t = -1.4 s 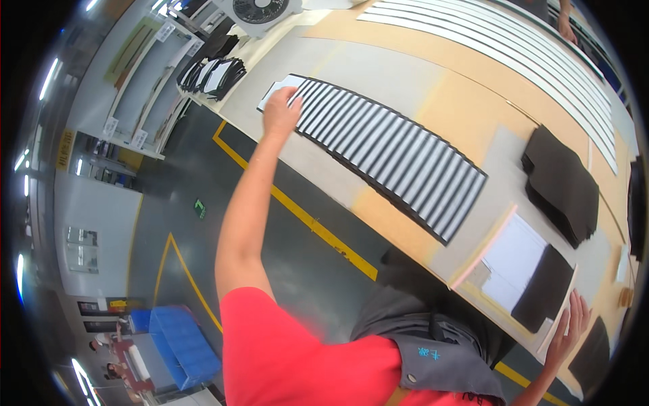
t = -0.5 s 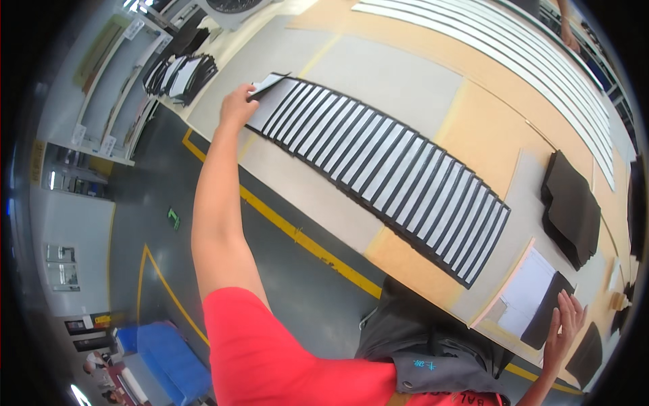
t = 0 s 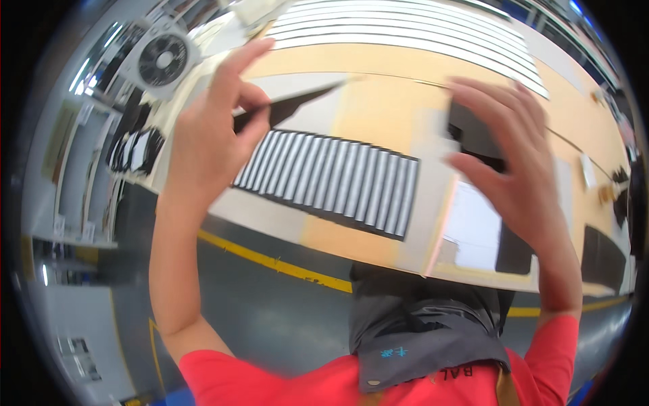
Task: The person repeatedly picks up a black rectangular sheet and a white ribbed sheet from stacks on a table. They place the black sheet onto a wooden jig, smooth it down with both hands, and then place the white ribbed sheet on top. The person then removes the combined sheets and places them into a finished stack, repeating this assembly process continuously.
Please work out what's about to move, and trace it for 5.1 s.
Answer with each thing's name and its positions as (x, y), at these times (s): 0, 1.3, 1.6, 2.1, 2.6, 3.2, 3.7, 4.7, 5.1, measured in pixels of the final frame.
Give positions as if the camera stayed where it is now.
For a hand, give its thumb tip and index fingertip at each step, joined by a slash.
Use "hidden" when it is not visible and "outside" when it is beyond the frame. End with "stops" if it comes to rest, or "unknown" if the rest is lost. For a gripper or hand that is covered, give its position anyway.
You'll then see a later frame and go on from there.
black sheet with white backing: (284, 107) (549, 225) (521, 204) (490, 218) (486, 220) (484, 222) (483, 222) (478, 220) (476, 220)
left hand: (261, 111)/(268, 46) (519, 234)/(519, 211) (496, 218)/(490, 194) (475, 222)/(468, 210) (472, 223)/(464, 211) (472, 225)/(462, 213) (472, 225)/(461, 214) (465, 221)/(455, 210) (463, 220)/(454, 209)
right hand: (464, 156)/(457, 96) (543, 245)/(548, 247) (554, 236)/(556, 210) (507, 267)/(513, 239) (503, 267)/(512, 240) unknown

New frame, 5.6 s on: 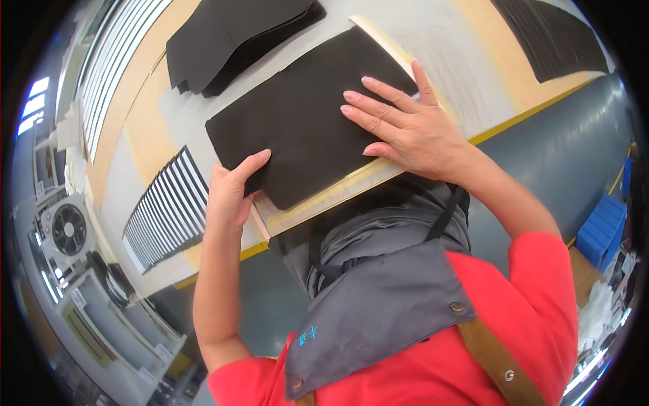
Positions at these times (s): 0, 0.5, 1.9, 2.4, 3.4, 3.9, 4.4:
black sheet with white backing: (272, 140) (274, 139) (281, 137) (285, 138) stops
left hand: (265, 153)/(262, 145) (270, 150)/(268, 146) (279, 144)/(279, 140) (269, 162)/(263, 144) (264, 158)/(247, 150) (259, 164)/(228, 148) (254, 165)/(235, 151)
right hand: (367, 152)/(350, 111) (372, 150)/(351, 109) (366, 201)/(333, 156) (370, 199)/(335, 156) unknown

